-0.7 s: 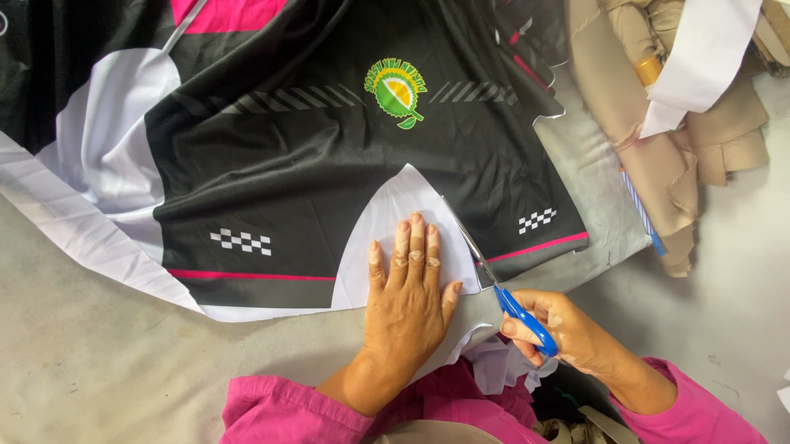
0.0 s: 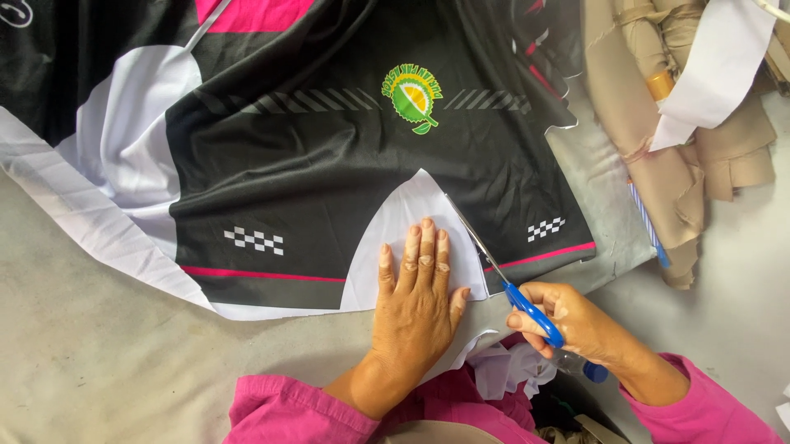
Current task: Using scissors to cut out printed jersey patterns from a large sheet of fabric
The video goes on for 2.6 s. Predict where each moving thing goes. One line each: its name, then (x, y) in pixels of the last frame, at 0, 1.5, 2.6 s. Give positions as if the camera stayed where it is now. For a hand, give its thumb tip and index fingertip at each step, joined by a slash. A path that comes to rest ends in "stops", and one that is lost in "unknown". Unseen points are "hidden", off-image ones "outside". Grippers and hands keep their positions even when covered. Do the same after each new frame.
blue-handled scissors: (509, 287) (501, 273) (451, 307)
black printed jersey fabric sheet: (327, 154) (327, 154) (299, 142)
left hand: (468, 287)/(444, 231) (468, 288)/(442, 231) (252, 336)/(256, 331)
right hand: (507, 323)/(529, 324) (495, 305)/(523, 311) (484, 320)/(493, 316)

